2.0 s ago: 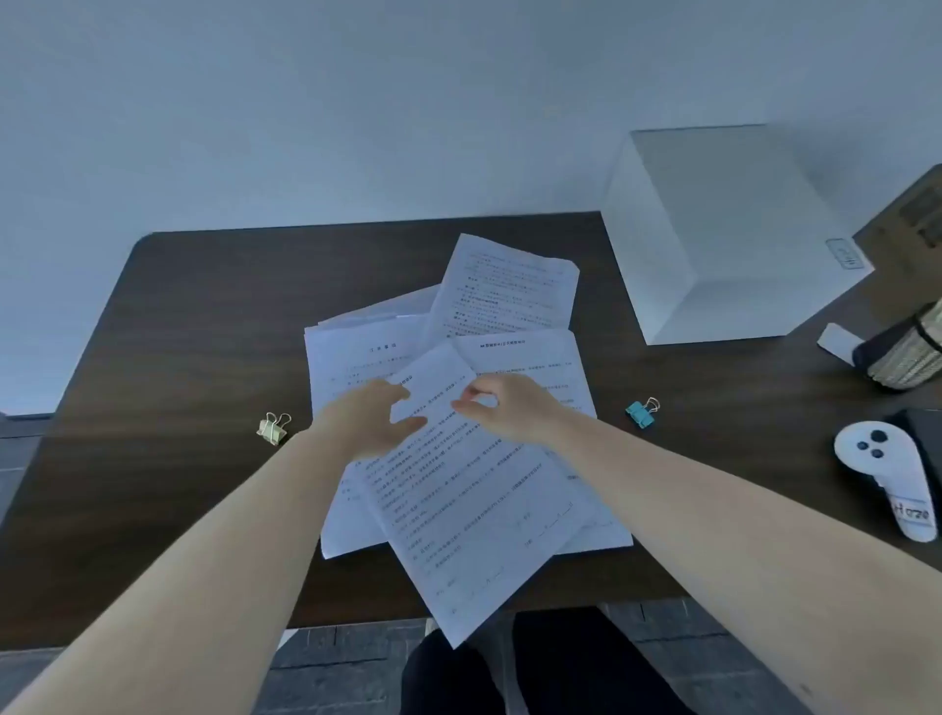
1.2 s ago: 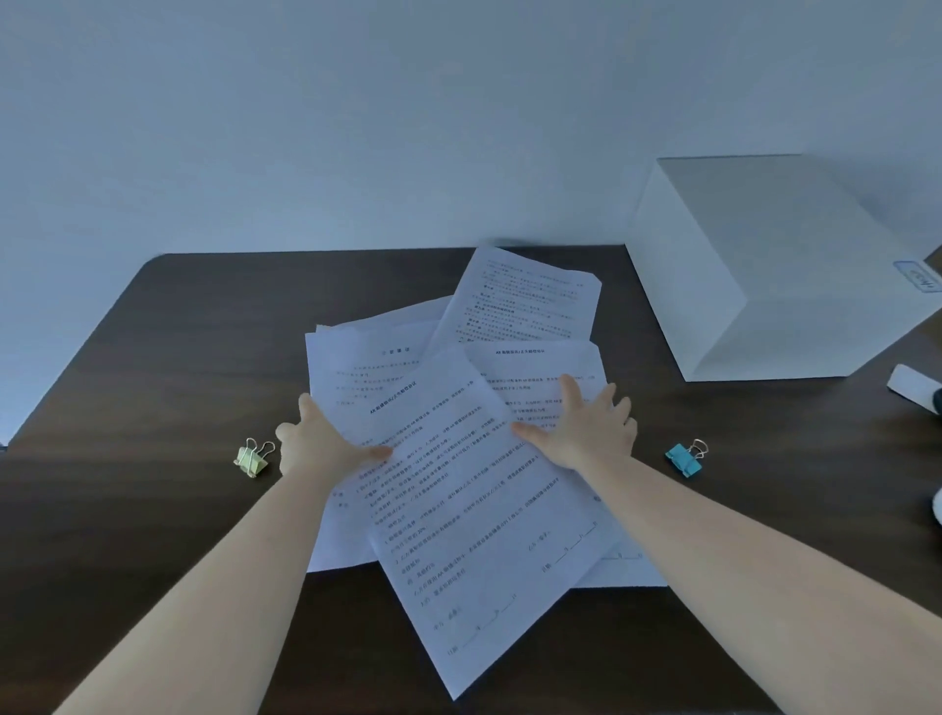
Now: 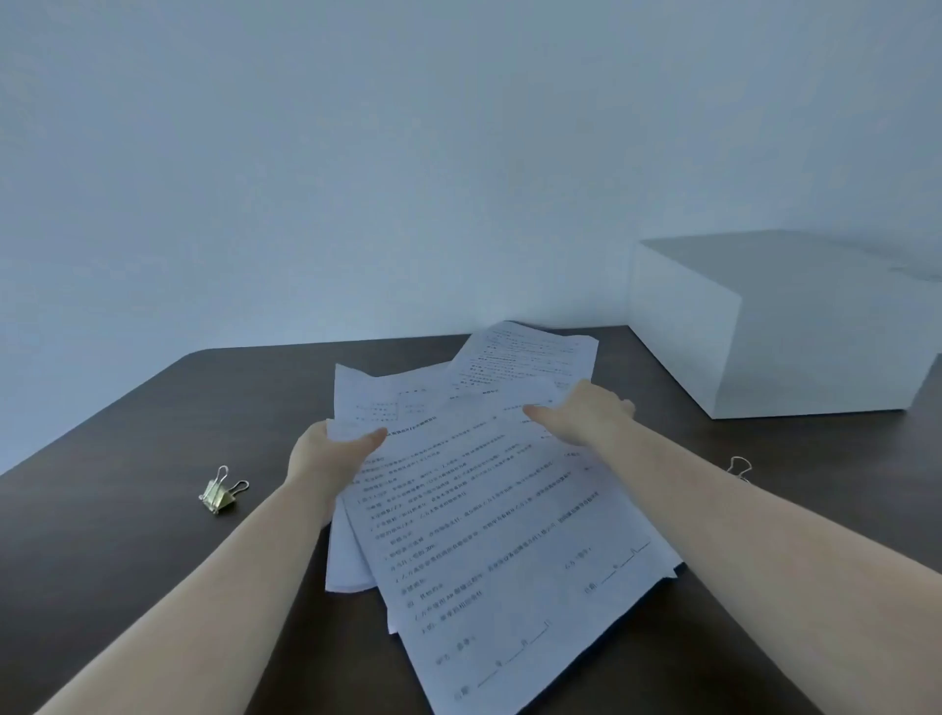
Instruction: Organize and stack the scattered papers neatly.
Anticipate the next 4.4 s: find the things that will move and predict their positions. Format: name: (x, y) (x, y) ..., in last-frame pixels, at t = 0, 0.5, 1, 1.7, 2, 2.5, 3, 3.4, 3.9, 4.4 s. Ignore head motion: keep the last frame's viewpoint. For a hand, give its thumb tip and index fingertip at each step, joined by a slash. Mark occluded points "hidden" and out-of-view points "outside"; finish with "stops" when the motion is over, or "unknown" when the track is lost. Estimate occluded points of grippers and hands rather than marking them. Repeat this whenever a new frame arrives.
stack of printed white papers: (493, 494) (492, 493) (468, 460) (469, 473) (490, 479) (477, 483) (460, 460) (445, 408) (415, 249) (420, 299)
left hand: (390, 431)/(373, 434) (398, 442)/(393, 445) (382, 417)/(381, 417) (374, 408)/(367, 409) (400, 419)/(375, 431) (416, 439)/(390, 434) (403, 386)/(383, 384) (391, 324)/(372, 323) (354, 243)/(352, 251) (330, 213)/(339, 229)
right hand: (522, 405)/(569, 401) (511, 430)/(537, 405) (551, 359)/(565, 373) (560, 381)/(561, 398) (529, 349)/(543, 367) (482, 419)/(520, 394) (470, 407)/(500, 385) (495, 358)/(493, 348) (481, 246)/(485, 237) (491, 238)/(492, 235)

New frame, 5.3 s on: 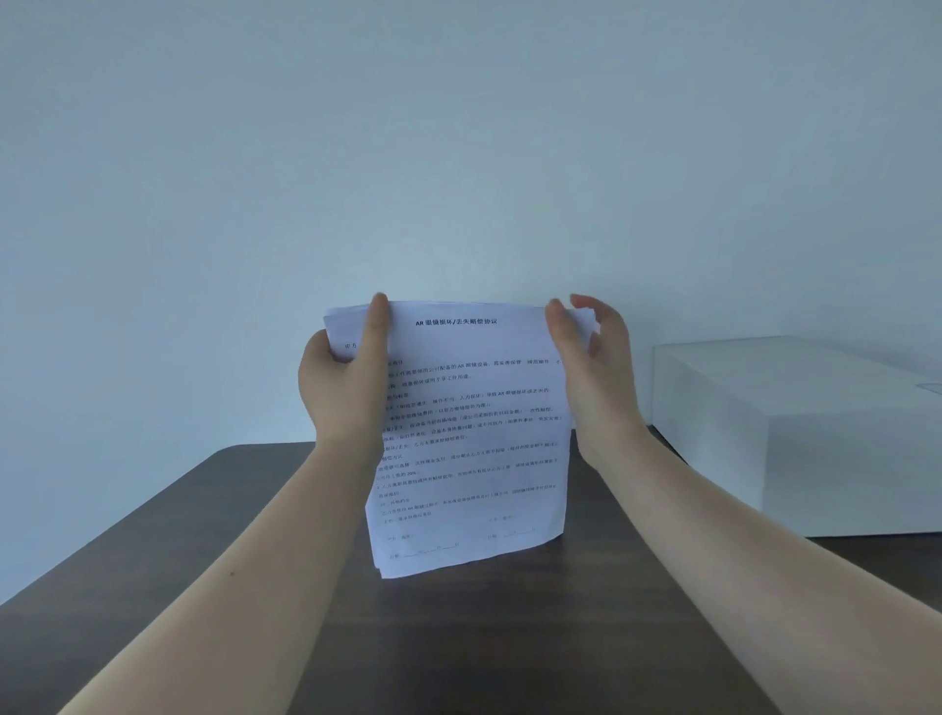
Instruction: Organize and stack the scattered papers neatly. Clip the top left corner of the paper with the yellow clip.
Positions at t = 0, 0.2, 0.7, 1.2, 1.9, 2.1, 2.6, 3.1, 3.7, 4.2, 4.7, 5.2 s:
stack of printed white papers: (468, 432) (472, 428) (485, 486) (472, 463) (480, 462) (469, 420) (471, 434) (462, 430) (456, 471) (454, 699) (447, 697) (473, 688)
left hand: (376, 298)/(359, 356) (362, 283)/(344, 359) (357, 319)/(364, 388) (456, 425)/(428, 396) (428, 411)/(429, 403) (409, 357)/(407, 365) (407, 375)/(418, 387) (361, 322)/(378, 352) (362, 321)/(375, 351) (347, 542)/(355, 577) (367, 538)/(376, 566) (302, 567)/(269, 564)
right hand: (549, 301)/(563, 294) (563, 284)/(561, 325) (588, 317)/(569, 365) (617, 286)/(600, 332) (578, 324)/(584, 383) (558, 307)/(568, 357) (542, 333)/(556, 339) (548, 319)/(544, 352) (529, 312)/(538, 358) (485, 522)/(502, 495) (387, 506)/(396, 541) (429, 509)/(419, 530)

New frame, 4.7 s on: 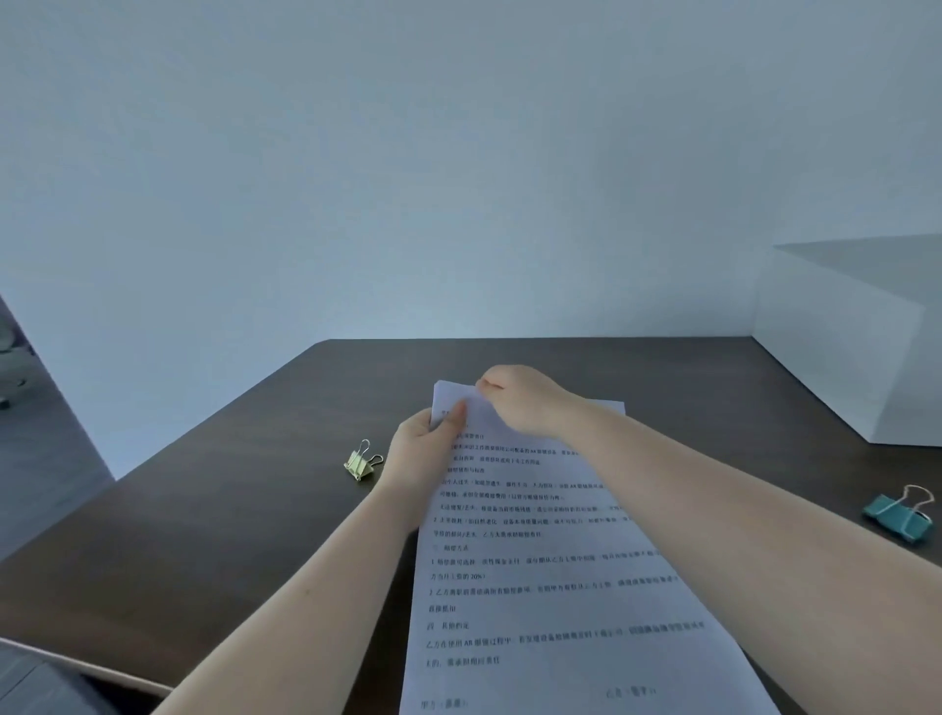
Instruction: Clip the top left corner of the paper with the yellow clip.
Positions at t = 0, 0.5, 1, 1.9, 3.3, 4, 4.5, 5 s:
stack of printed white papers: (537, 538) (560, 536) (567, 544) (577, 538) (601, 537) (603, 535) stops
yellow binder clip: (359, 464) hidden hidden (437, 414) (480, 375) (484, 391) stops
left hand: (467, 404)/(473, 430) (405, 428)/(376, 426) (384, 447)/(365, 457) (439, 392)/(436, 404) (479, 343)/(475, 356) (488, 356)/(487, 390) (497, 392)/(501, 387) (464, 345)/(498, 391)
right hand: (482, 380)/(492, 410) (521, 387)/(512, 403) (526, 380)/(514, 400) (524, 372)/(517, 393) (512, 384)/(519, 416) (512, 376)/(497, 396) (524, 368)/(507, 390) (525, 372)/(512, 395)

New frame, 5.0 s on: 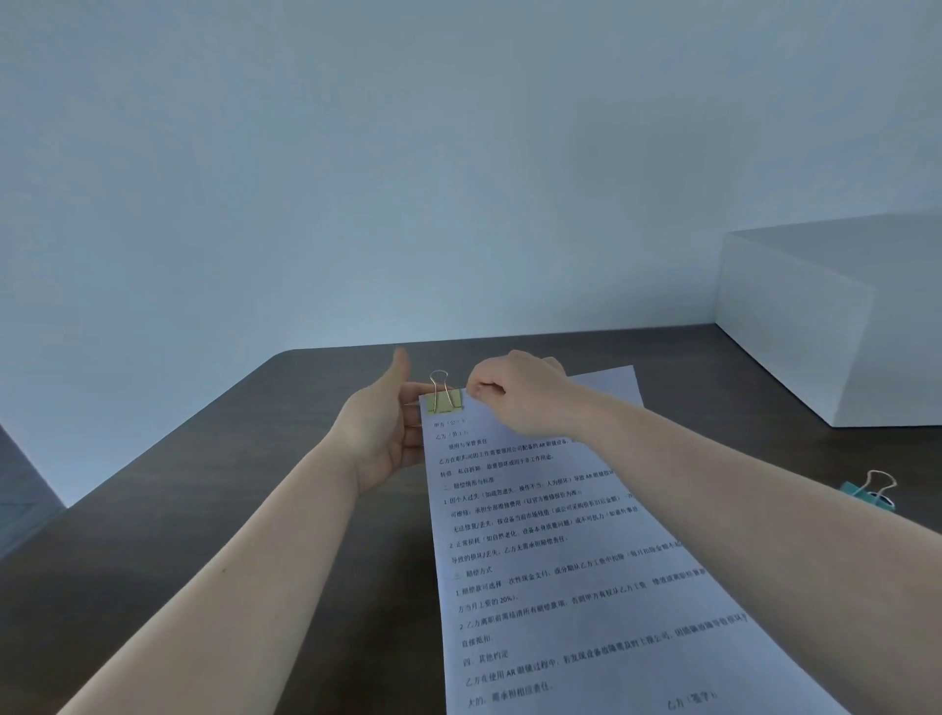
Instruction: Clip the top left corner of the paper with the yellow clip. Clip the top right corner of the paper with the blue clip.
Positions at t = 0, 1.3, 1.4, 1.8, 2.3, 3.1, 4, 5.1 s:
stack of printed white papers: (578, 538) (552, 558) (547, 563) (567, 578) (583, 597) (575, 576) (551, 566) (546, 562)
yellow binder clip: (445, 400) (445, 466) (439, 480) (453, 448) (460, 463) (451, 471) (446, 460) (439, 448)
blue binder clip: (867, 494) (867, 494) (867, 494) (867, 494) (879, 520) (622, 427) (627, 414) (611, 443)
left hand: (419, 354)/(458, 400) (489, 424)/(471, 414) (532, 402)/(530, 409) (595, 432)/(591, 444) (604, 447)/(601, 457) (613, 439)/(614, 428) (606, 451)/(597, 461) (588, 434)/(588, 449)
right hand: (486, 378)/(474, 403) (578, 406)/(574, 423) (576, 401)/(572, 416) (668, 419)/(672, 421) (815, 497)/(853, 490) (602, 411)/(602, 406) (593, 379)/(609, 408) (585, 403)/(600, 438)

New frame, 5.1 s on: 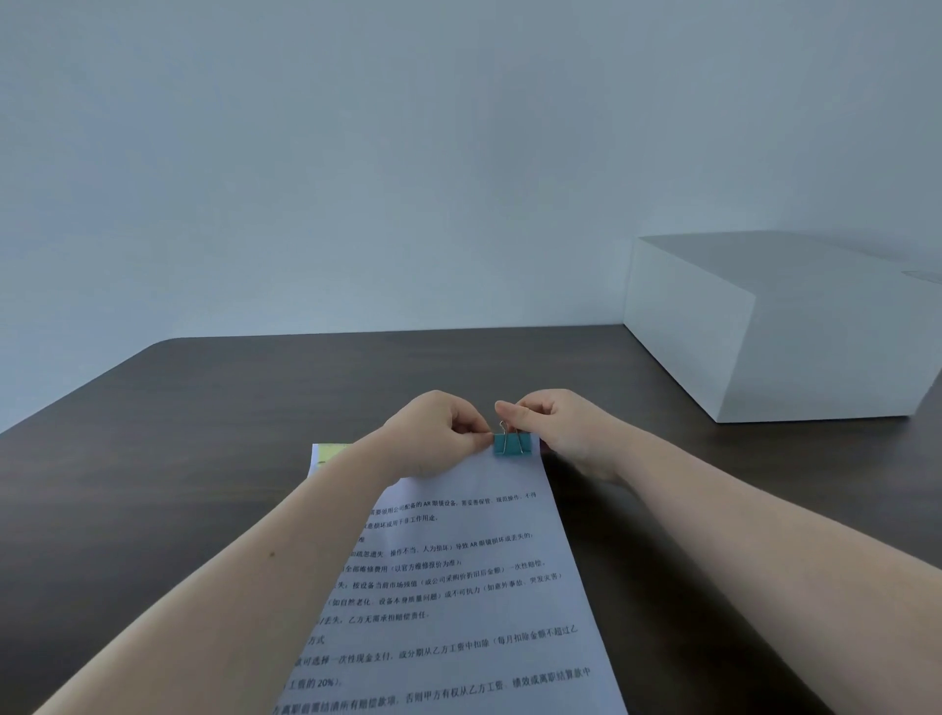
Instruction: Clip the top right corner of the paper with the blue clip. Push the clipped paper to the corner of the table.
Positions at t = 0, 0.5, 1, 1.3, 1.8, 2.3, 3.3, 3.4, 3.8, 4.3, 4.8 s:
stack of printed white papers: (445, 570) (443, 572) (446, 556) (450, 559) (446, 558) (468, 567) (548, 419) (557, 408) (582, 378) stops
yellow binder clip: (331, 451) (319, 449) (320, 449) (320, 449) (322, 449) (392, 391) (492, 310) (499, 305) (533, 282) (521, 319) (522, 322)
blue binder clip: (512, 442) (496, 430) (499, 415) (510, 425) (509, 436) (513, 402) (595, 332) (601, 323) (620, 307) (611, 314) (615, 319)
left hand: (494, 433)/(493, 449) (484, 420)/(482, 437) (481, 412)/(480, 426) (491, 422)/(488, 437) (487, 427)/(489, 442) (492, 414)/(487, 399) (469, 359)/(476, 360) (471, 356)/(480, 354) (519, 332)/(532, 340) (515, 362)/(500, 368) (532, 406)/(513, 421)
right hand: (491, 401)/(506, 437) (490, 414)/(487, 400) (496, 430)/(489, 405) (499, 364)/(496, 416) (501, 474)/(487, 420) (510, 439)/(507, 431) (604, 381)/(615, 350) (612, 374)/(615, 343) (621, 369)/(625, 368) (613, 367)/(623, 370) (627, 361)/(633, 379)

